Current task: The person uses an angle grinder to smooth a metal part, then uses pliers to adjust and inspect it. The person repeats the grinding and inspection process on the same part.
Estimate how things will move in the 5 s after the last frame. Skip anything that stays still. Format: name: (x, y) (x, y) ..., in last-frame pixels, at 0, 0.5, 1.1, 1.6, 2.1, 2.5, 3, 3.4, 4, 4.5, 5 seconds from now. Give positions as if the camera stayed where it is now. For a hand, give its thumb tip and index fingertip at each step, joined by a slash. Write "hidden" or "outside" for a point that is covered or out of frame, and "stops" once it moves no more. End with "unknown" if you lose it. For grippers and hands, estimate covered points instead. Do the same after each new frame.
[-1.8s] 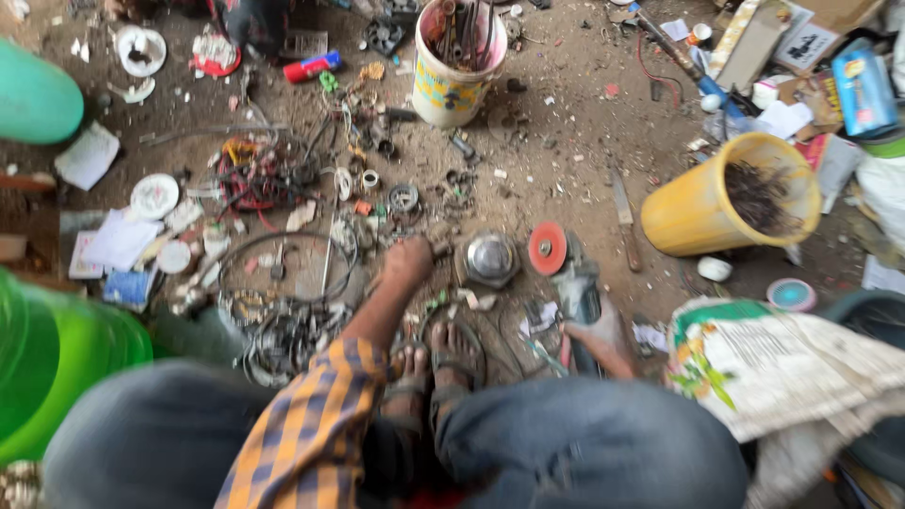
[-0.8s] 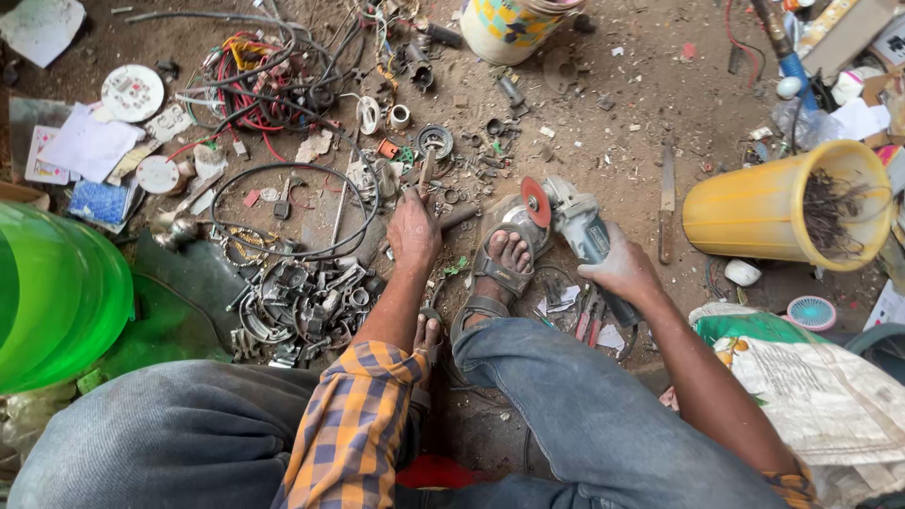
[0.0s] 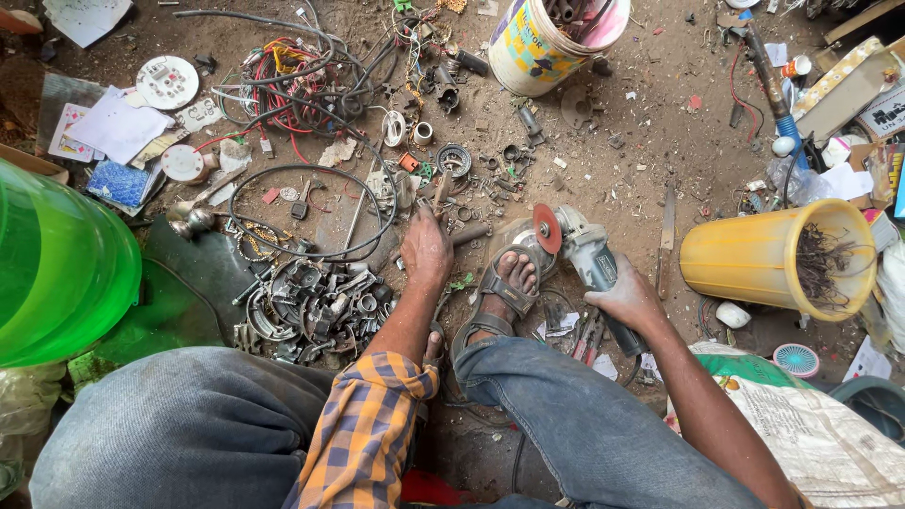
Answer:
right hand: (588, 297)/(609, 263) (586, 296)/(609, 259) (590, 292)/(612, 258) (587, 291)/(611, 257) (586, 290)/(611, 254) (585, 289)/(609, 253) (582, 286)/(608, 252) (578, 286)/(607, 248) (577, 283)/(608, 244) (576, 282)/(606, 247) (587, 293)/(611, 253)

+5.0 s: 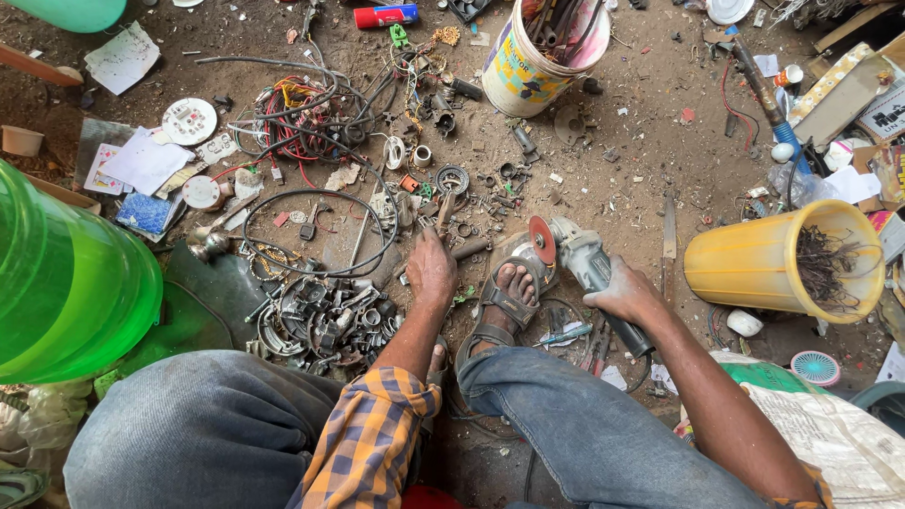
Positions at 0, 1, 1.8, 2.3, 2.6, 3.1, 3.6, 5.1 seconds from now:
angle grinder with red disc: (588, 264) (595, 292) (678, 339) (630, 374) (631, 377) (649, 383) (643, 375) (701, 380)
left hand: (444, 238)/(433, 238) (444, 245)/(432, 244) (537, 311)/(541, 286) (599, 472)/(639, 451) (592, 471)/(629, 461) (536, 425)/(552, 404) (537, 419)/(546, 401) (501, 361)/(502, 350)
right hand: (589, 302)/(611, 262) (592, 329)/(615, 294) (654, 374)/(667, 359) (623, 401)/(614, 385) (624, 400)/(626, 384) (640, 385)/(654, 383) (630, 387)/(656, 390) (566, 427)/(569, 419)

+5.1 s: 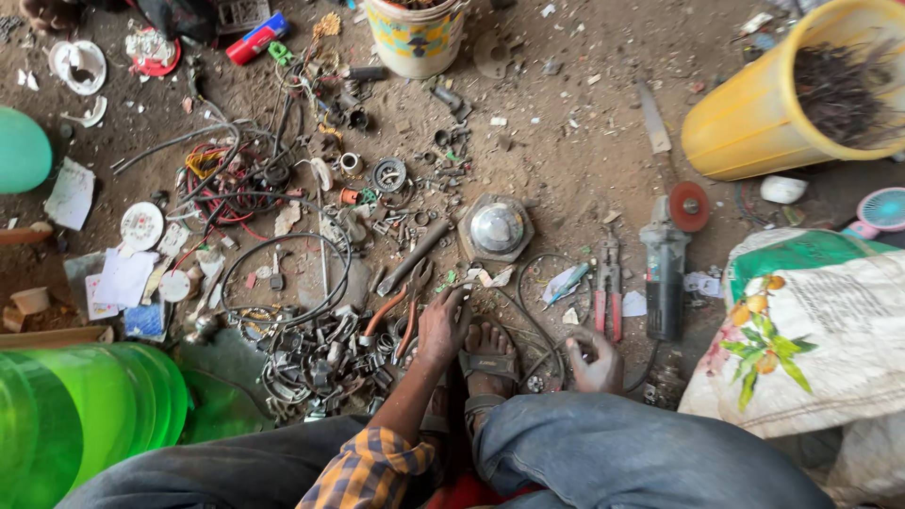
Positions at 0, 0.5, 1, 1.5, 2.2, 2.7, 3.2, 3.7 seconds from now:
white and green woven sack: (813, 346) (813, 346) (813, 346) (813, 346) (813, 346) (871, 322) (815, 338) (834, 366)
left hand: (469, 307)/(467, 295) (486, 309)/(485, 298) (485, 263)/(489, 249) (321, 176)/(337, 145) unknown
right hand: (571, 340)/(574, 331) (545, 331)/(549, 319) (551, 319)/(554, 307) (566, 294)/(574, 280) (730, 401)/(761, 399) (786, 306)/(795, 284) (781, 363)/(785, 337) (714, 391)/(734, 364)

